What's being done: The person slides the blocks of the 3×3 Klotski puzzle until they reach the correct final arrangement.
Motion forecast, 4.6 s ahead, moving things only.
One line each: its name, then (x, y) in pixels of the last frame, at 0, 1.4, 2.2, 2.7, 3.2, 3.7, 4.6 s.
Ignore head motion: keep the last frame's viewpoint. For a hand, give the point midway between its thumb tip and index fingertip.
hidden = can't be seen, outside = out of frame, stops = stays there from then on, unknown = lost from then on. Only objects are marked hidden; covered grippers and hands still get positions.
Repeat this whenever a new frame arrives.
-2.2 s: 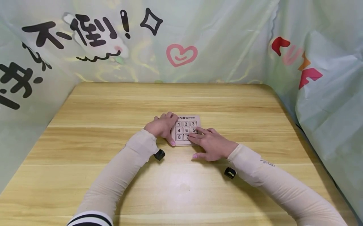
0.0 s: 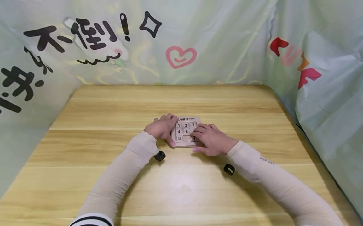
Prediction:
number 7 tile: (195, 139) (195, 139) (195, 139) (195, 139) (195, 139) (185, 131) hidden
right hand: (195, 142) (191, 143) (195, 143) (189, 141) (195, 143) (188, 144) (183, 144)

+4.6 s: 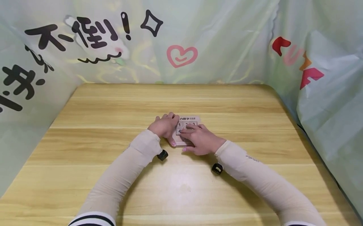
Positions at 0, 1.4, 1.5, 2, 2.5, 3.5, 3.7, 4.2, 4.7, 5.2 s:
right hand: (184, 143) (183, 145) (186, 147) (191, 147) (190, 142) (194, 147) (195, 143) (198, 145) (194, 142) (194, 139)

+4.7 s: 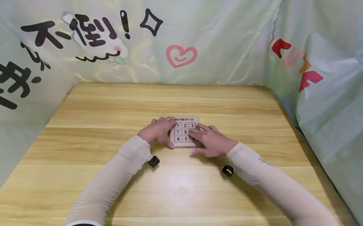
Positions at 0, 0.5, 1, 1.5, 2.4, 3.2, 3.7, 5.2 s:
number 4 tile: (178, 139) (178, 139) (178, 139) (178, 139) (178, 139) hidden hidden (186, 139)
number 5 tile: (186, 139) (186, 139) (186, 139) (186, 139) (179, 132) stops
number 8 tile: (185, 132) (186, 132) (193, 132) (193, 132) hidden hidden hidden (193, 132)
right hand: (193, 143) (193, 140) (195, 142) (191, 151) (184, 150) (184, 147) (183, 144) (197, 144)

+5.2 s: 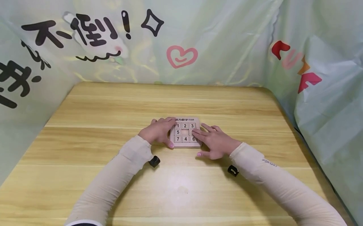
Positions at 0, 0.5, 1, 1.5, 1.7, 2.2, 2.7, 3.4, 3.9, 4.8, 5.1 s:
number 4 tile: (185, 139) (185, 139) (185, 139) (185, 139) (186, 139) hidden hidden hidden (193, 138) (192, 132) (192, 132)
number 6 tile: (193, 139) (194, 139) (194, 138) (193, 132) (193, 132) (193, 132) (193, 132) (190, 133) (186, 132) stops
number 8 tile: (193, 132) (186, 132) (185, 132) (185, 132) (185, 132) (185, 132) (186, 139) (186, 139) (186, 139) (192, 138) (193, 139)
right hand: (197, 144) (191, 145) (198, 150) (192, 147) (192, 152) (192, 145) (190, 150) (191, 144) (194, 150) (196, 145) (190, 143)

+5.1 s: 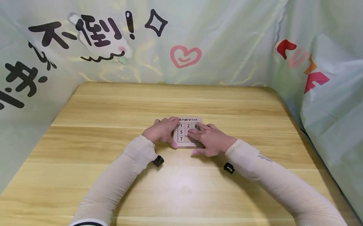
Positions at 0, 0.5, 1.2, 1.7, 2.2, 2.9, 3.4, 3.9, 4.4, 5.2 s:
number 5 tile: (181, 132) (181, 132) (181, 132) (181, 132) (181, 132) (181, 132) (181, 132) (181, 132) (181, 132) (181, 140)
number 6 tile: (189, 132) (189, 133) (189, 139) (189, 139) (189, 139) (189, 139) (196, 139) hidden hidden hidden
number 7 tile: (181, 139) (181, 139) (181, 139) (181, 139) (181, 139) (181, 139) (181, 139) (189, 139) stops

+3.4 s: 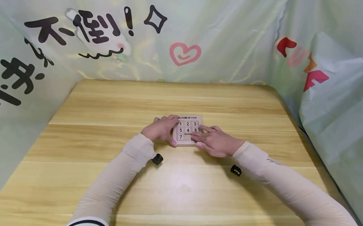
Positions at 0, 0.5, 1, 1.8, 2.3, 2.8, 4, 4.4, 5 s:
number 4 tile: (188, 130) (188, 130) (188, 130) (188, 130) (188, 130) (185, 131) (180, 132) stops
number 5 tile: (180, 130) (180, 130) (181, 131) (181, 140) stops
number 7 tile: (181, 137) (188, 137) (189, 138) stops
right hand: (197, 141) (195, 140) (187, 140) (192, 141) (192, 137) (189, 137) (185, 136) (197, 133) (201, 136)

